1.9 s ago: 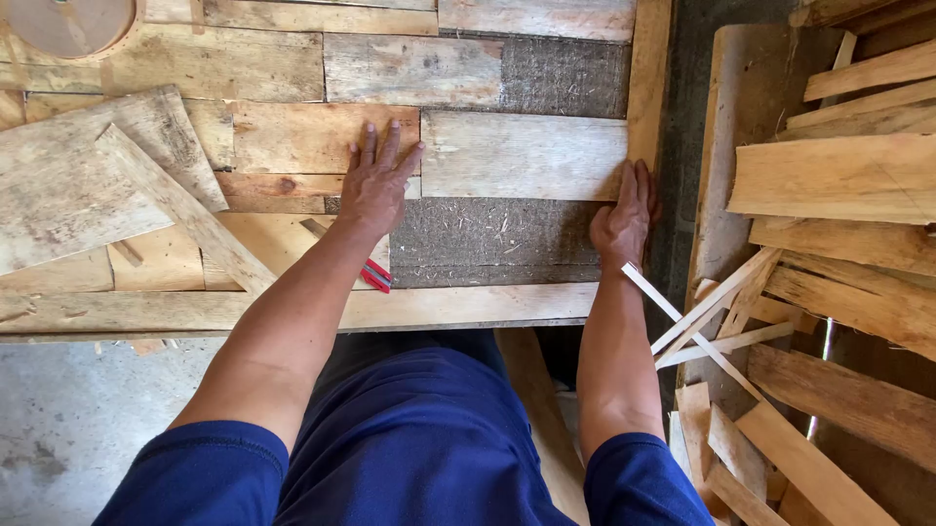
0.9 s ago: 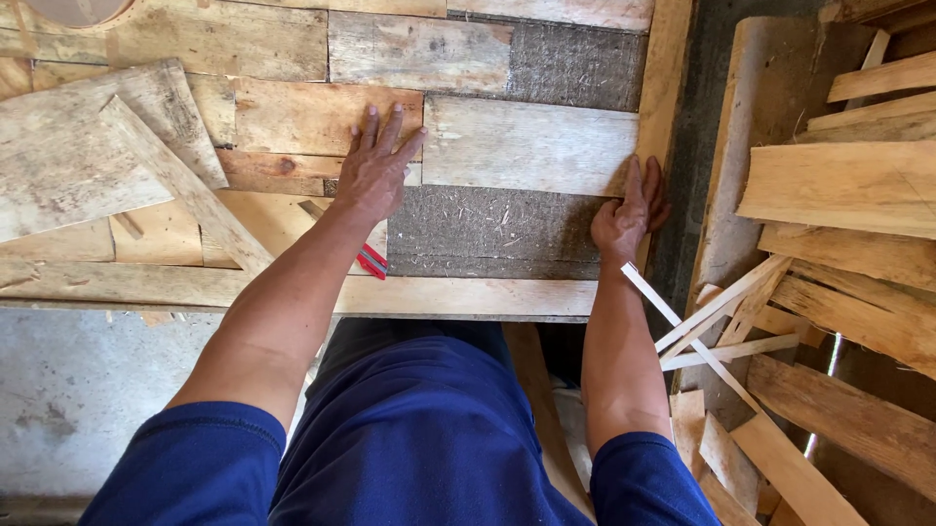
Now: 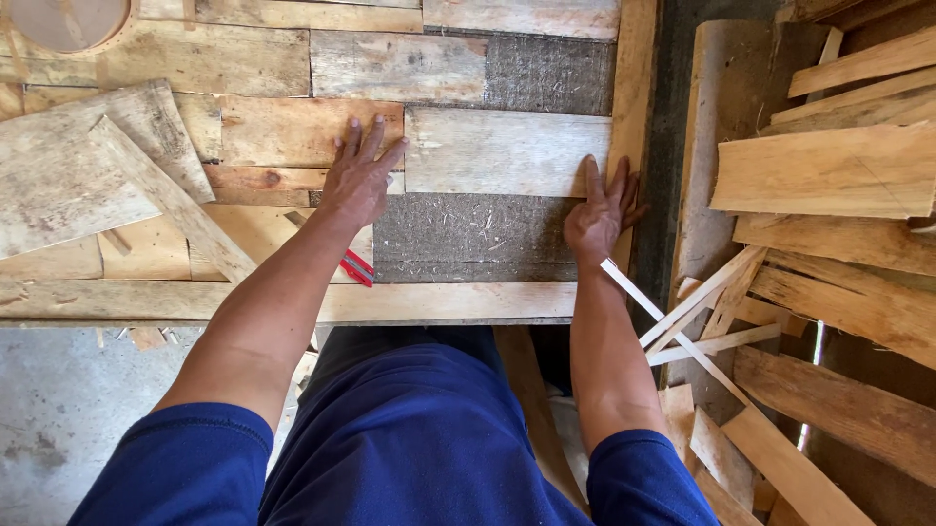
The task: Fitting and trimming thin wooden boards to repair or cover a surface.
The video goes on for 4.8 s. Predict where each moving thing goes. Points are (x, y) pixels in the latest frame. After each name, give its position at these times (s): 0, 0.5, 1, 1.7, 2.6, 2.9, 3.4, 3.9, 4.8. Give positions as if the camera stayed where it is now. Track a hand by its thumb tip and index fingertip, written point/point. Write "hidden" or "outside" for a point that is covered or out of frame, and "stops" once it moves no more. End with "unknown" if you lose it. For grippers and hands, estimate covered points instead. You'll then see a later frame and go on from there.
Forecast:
pale grey rectangular veneer board: (506, 152) (508, 154) (508, 152) (506, 150) (500, 150) (497, 131) stops
red utility knife: (345, 260) (345, 260) (345, 260) (345, 260) (345, 260) (345, 260) (345, 260) (304, 236) (274, 251)
long narrow veneer strip: (174, 200) (174, 200) (174, 200) (174, 200) (174, 200) (174, 200) (174, 200) (165, 204) (149, 187)
left hand: (380, 183)/(406, 139) (381, 180)/(405, 141) (383, 180)/(404, 141) (397, 189)/(397, 144) (394, 195)/(384, 150) (378, 191)/(355, 146) (165, 234)/(136, 238) (180, 229)/(158, 228) (152, 201)/(153, 202)
right hand: (589, 196)/(590, 156) (585, 191)/(623, 136) (585, 192)/(613, 135) (574, 143)/(604, 120) (566, 143)/(597, 115) (572, 145)/(604, 118) (345, 256)/(343, 237) (295, 259)/(302, 232) (422, 173)/(422, 139)

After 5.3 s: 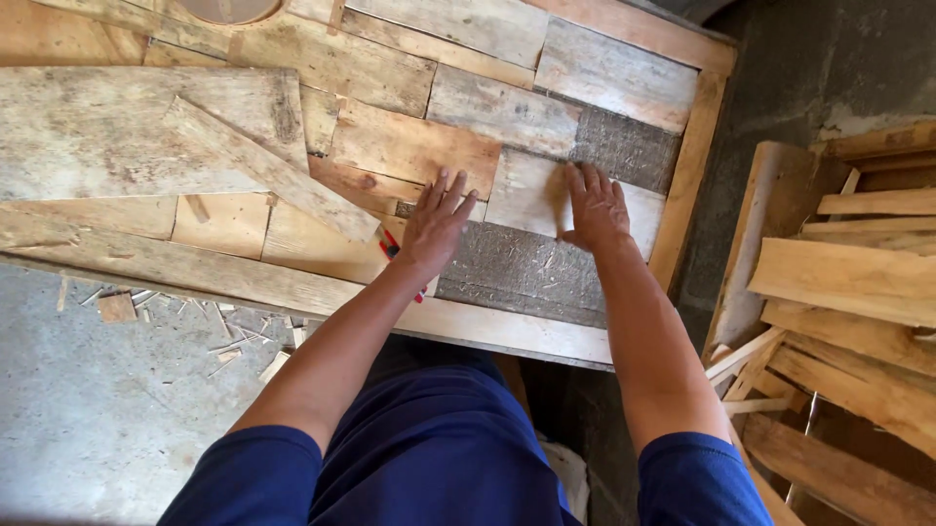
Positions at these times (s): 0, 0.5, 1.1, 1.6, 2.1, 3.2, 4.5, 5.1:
pale grey rectangular veneer board: (573, 205) (572, 202) (577, 239) (545, 275) (542, 278) (537, 270) (533, 269) (554, 265)
left hand: (460, 217)/(474, 188) (457, 224)/(472, 188) (443, 210)/(470, 181) (439, 270)/(449, 256) (437, 278)/(453, 265) (437, 277)/(456, 267) (435, 280)/(456, 270) (434, 276)/(453, 259)
right hand: (560, 242)/(572, 160) (557, 222)/(578, 159) (575, 199)/(577, 202) (530, 236)/(540, 237) (532, 240)/(536, 242) (621, 311)/(625, 310) (634, 314)/(630, 309) (646, 306)/(635, 309)

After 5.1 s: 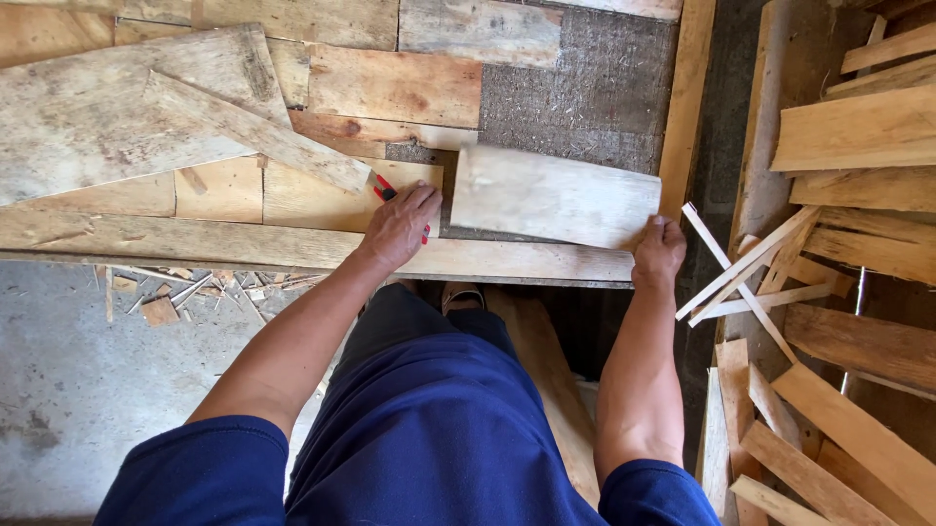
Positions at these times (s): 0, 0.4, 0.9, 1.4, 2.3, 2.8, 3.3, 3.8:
pale grey rectangular veneer board: (554, 197) (539, 118) (515, 102) (545, 191) (536, 200) stops
left hand: (421, 216)/(439, 196) (477, 216)/(469, 198) (438, 180)/(442, 157) (443, 159)/(463, 148) (424, 214)/(432, 205) (421, 222)/(433, 207) (424, 218)/(437, 206) (426, 216)/(439, 204)
right hand: (654, 215)/(643, 220) (575, 227)/(574, 220) (532, 227)/(529, 223) (602, 218)/(602, 217) (590, 234)/(587, 236) (622, 243)/(628, 239) stops

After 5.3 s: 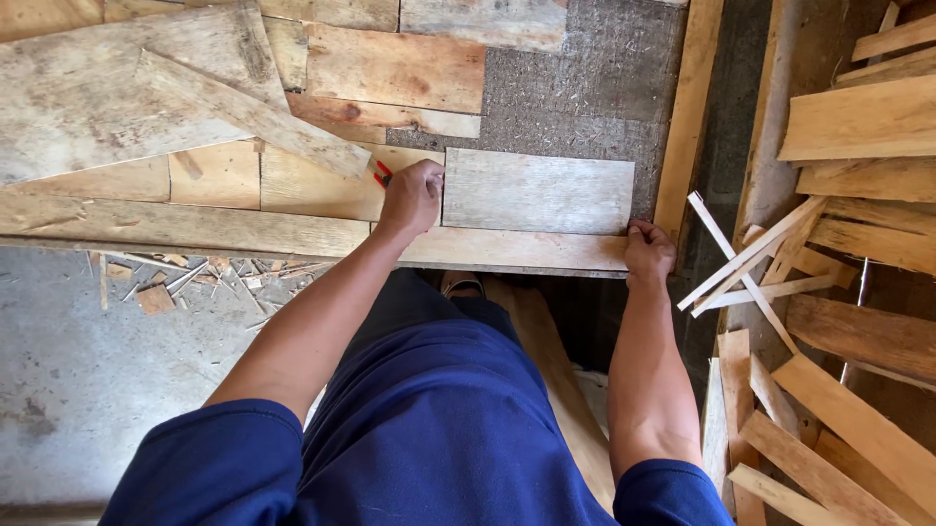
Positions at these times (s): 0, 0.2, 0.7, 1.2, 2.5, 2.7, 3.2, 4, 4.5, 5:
pale grey rectangular veneer board: (537, 191) (537, 194) (550, 198) (554, 200) (534, 195) stops
red utility knife: (385, 175) (385, 175) (385, 175) (385, 175) (385, 175) (385, 175) (383, 183) (475, 181) (642, 206) (644, 206)
left hand: (433, 181)/(441, 172) (437, 188)/(440, 176) (454, 196)/(454, 179) (455, 198)/(457, 179) (439, 183)/(432, 168) (430, 169)/(420, 159) (334, 182)/(327, 179) (409, 200)/(407, 191) (443, 194)/(438, 187) (441, 189)/(438, 186)
right hand: (633, 225)/(631, 223) (631, 228)/(629, 225) (635, 237)/(637, 229) (641, 240)/(640, 232) (630, 230)/(626, 228) (637, 228)/(636, 225) (413, 208)/(411, 188) (477, 197)/(484, 184) (628, 217)/(638, 219) (626, 218)/(632, 218)

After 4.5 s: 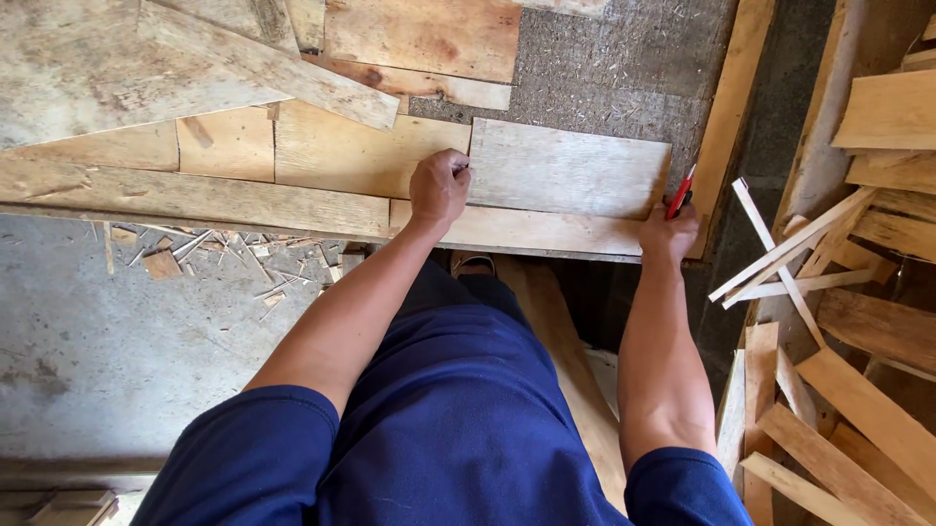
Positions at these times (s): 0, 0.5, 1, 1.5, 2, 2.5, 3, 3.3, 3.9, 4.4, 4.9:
red utility knife: (680, 194) (681, 194) (681, 196) (694, 188) (530, 137) (513, 128) stops
left hand: (472, 172)/(467, 164) (469, 167)/(467, 164) (469, 171)/(465, 168) (470, 167)/(476, 141) stops
right hand: (659, 204)/(669, 206) (656, 204)/(662, 204) (653, 205)/(661, 205) (661, 192)/(674, 193) (553, 150)/(541, 139) (543, 138)/(521, 125) (541, 135)/(521, 125) (544, 137)/(522, 126) (545, 136)/(520, 125) (545, 136)/(519, 123) (524, 135)/(516, 115)

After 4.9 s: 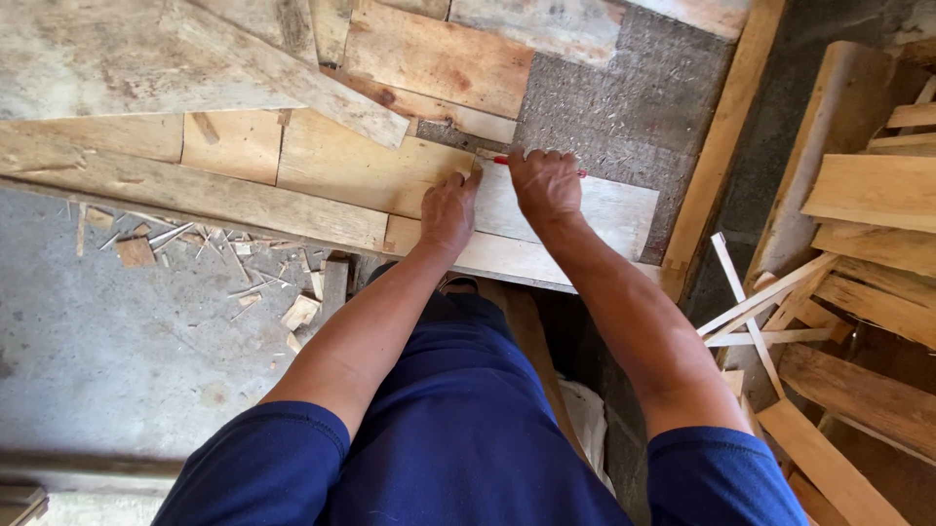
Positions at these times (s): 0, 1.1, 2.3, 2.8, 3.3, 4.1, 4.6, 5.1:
pale grey rectangular veneer board: (563, 202) (589, 137) (606, 139) (598, 145) stops
red utility knife: (521, 164) (660, 83) (648, 95) (646, 98) (655, 98) (650, 106) (648, 116) (640, 131)
left hand: (466, 195)/(478, 169) (550, 86)/(544, 84) (578, 215)/(601, 173) (560, 236)/(594, 185) stops
right hand: (530, 171)/(524, 151) (668, 109)/(677, 71) (644, 138)/(654, 101) (642, 140)/(646, 126) (646, 134)/(662, 101) (642, 138)/(656, 107) (640, 150)/(654, 119) (631, 162)/(647, 130)

